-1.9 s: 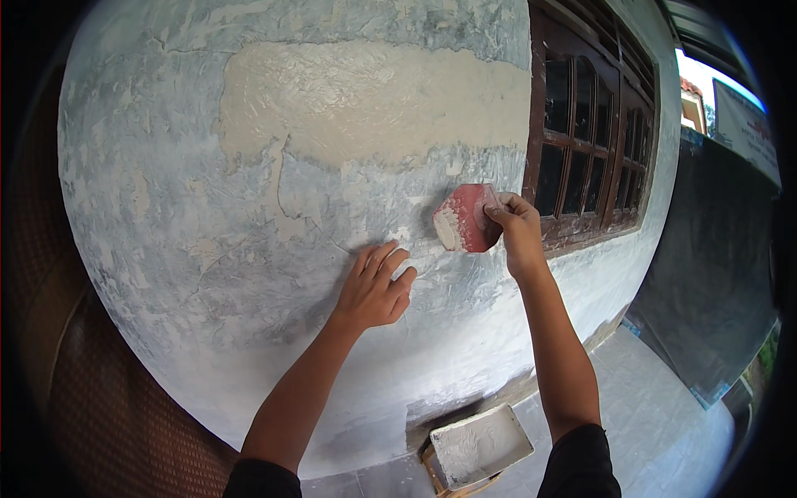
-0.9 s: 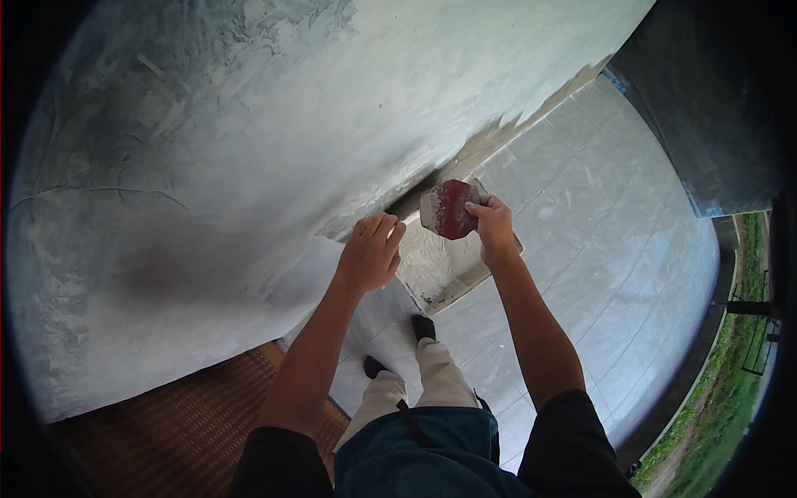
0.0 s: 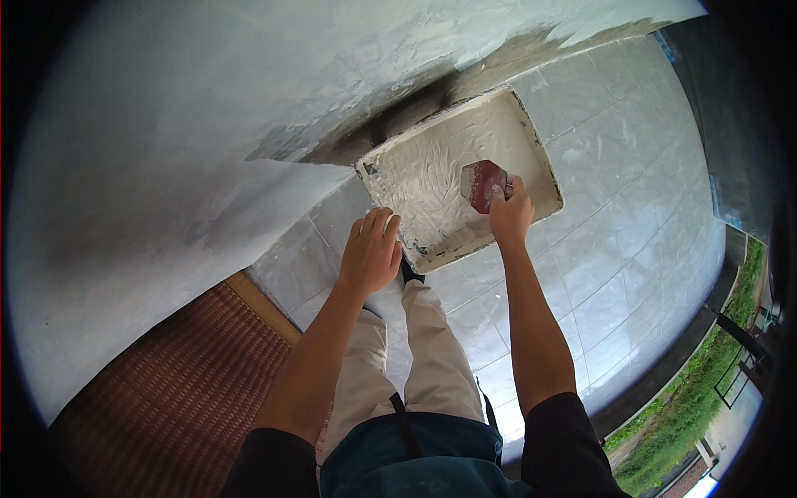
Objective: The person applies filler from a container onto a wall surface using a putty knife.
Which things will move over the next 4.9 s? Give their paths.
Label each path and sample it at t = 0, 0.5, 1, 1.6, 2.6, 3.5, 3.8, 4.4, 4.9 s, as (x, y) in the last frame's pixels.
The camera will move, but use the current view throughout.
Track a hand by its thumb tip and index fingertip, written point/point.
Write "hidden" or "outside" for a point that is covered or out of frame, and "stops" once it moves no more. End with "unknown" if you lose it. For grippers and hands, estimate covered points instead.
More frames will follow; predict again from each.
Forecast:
red plastic putty knife: (484, 186) (475, 178) (465, 202) (444, 207) (384, 103) hidden hidden hidden hidden
left hand: (396, 245)/(397, 219) (407, 247)/(411, 222) (398, 254)/(402, 230) (374, 240)/(373, 213) (197, 222)/(167, 161) unknown
right hand: (497, 190)/(502, 182) (487, 178)/(491, 168) (482, 198)/(483, 190) (460, 202)/(457, 194) (442, 102)/(433, 72) unknown

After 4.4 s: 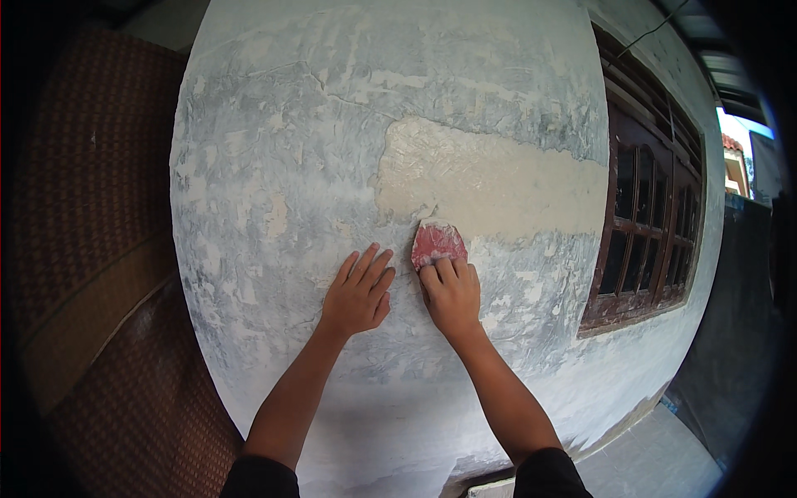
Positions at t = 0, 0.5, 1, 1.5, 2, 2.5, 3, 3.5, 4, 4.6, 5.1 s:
red plastic putty knife: (438, 247) (437, 247) (435, 258) (440, 280) (466, 200) (451, 193) (460, 184) (455, 192) (460, 176) (474, 180) (484, 193)
right hand: (425, 277)/(428, 274) (420, 276)/(418, 270) (422, 282)/(415, 278) (448, 302)/(445, 294) (484, 194)/(477, 170) (468, 181)/(461, 161) (474, 176)/(469, 156) (469, 178)/(465, 158) (474, 168)/(471, 151) (489, 172)/(489, 156) (498, 185)/(498, 168)

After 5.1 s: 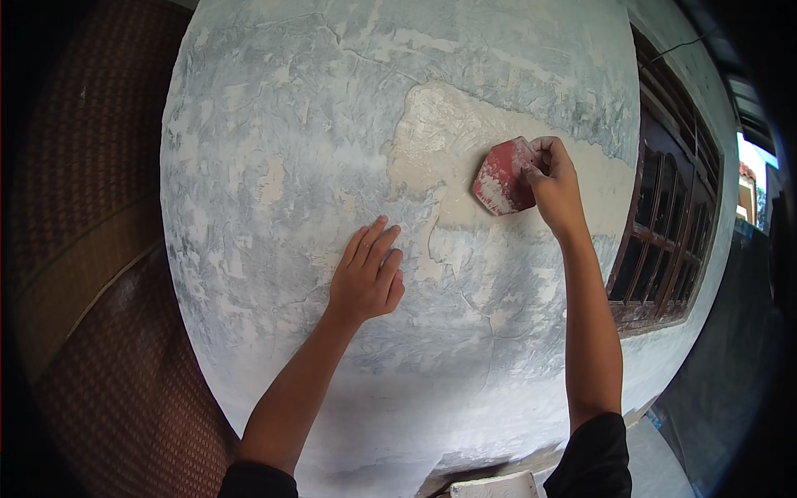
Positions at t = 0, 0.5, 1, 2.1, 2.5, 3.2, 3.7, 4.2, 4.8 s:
red plastic putty knife: (507, 177) (506, 181) (482, 149) (469, 170) (487, 148) (513, 153) (515, 144) (506, 150) (511, 157)
right hand: (524, 170)/(525, 151) (523, 174)/(524, 156) (500, 142)/(498, 124) (490, 159)/(485, 138) (503, 144)/(501, 122) (538, 142)/(538, 124) (535, 136)/(535, 120) (533, 143)/(534, 129) (538, 148)/(539, 133)

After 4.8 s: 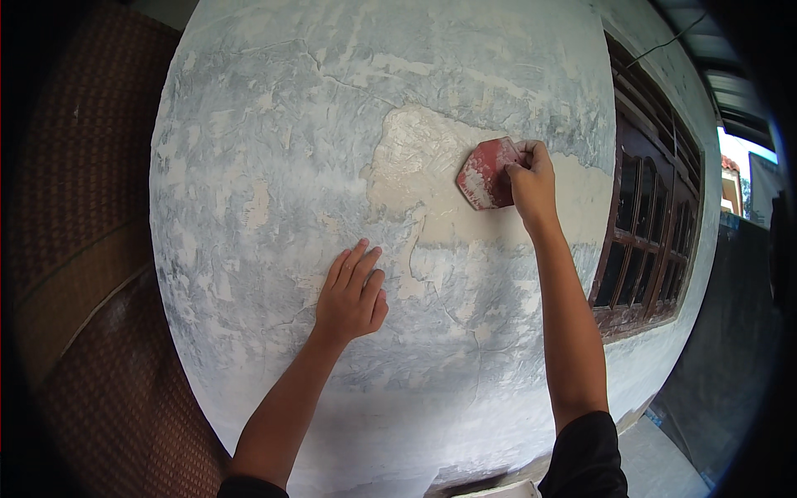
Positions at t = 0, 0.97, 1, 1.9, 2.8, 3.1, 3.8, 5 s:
red plastic putty knife: (489, 174) (513, 189) (500, 193) (450, 192) (449, 191) (453, 191) (446, 197) (498, 163)
right hand: (516, 164)/(516, 149) (514, 202)/(520, 184) (498, 208)/(503, 189) (419, 213)/(422, 208) (421, 212)/(422, 203) (422, 212)/(424, 203) (415, 219)/(417, 211) (516, 152)/(519, 137)

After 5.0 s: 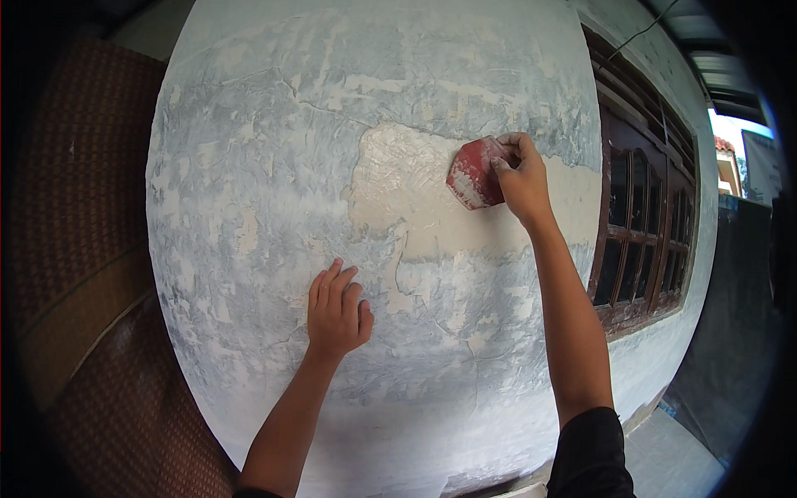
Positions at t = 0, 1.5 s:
red plastic putty knife: (479, 173) (561, 389)
left hand: (361, 303)/(358, 288) (499, 445)/(506, 437)
right hand: (496, 160)/(498, 145) (575, 381)/(579, 371)

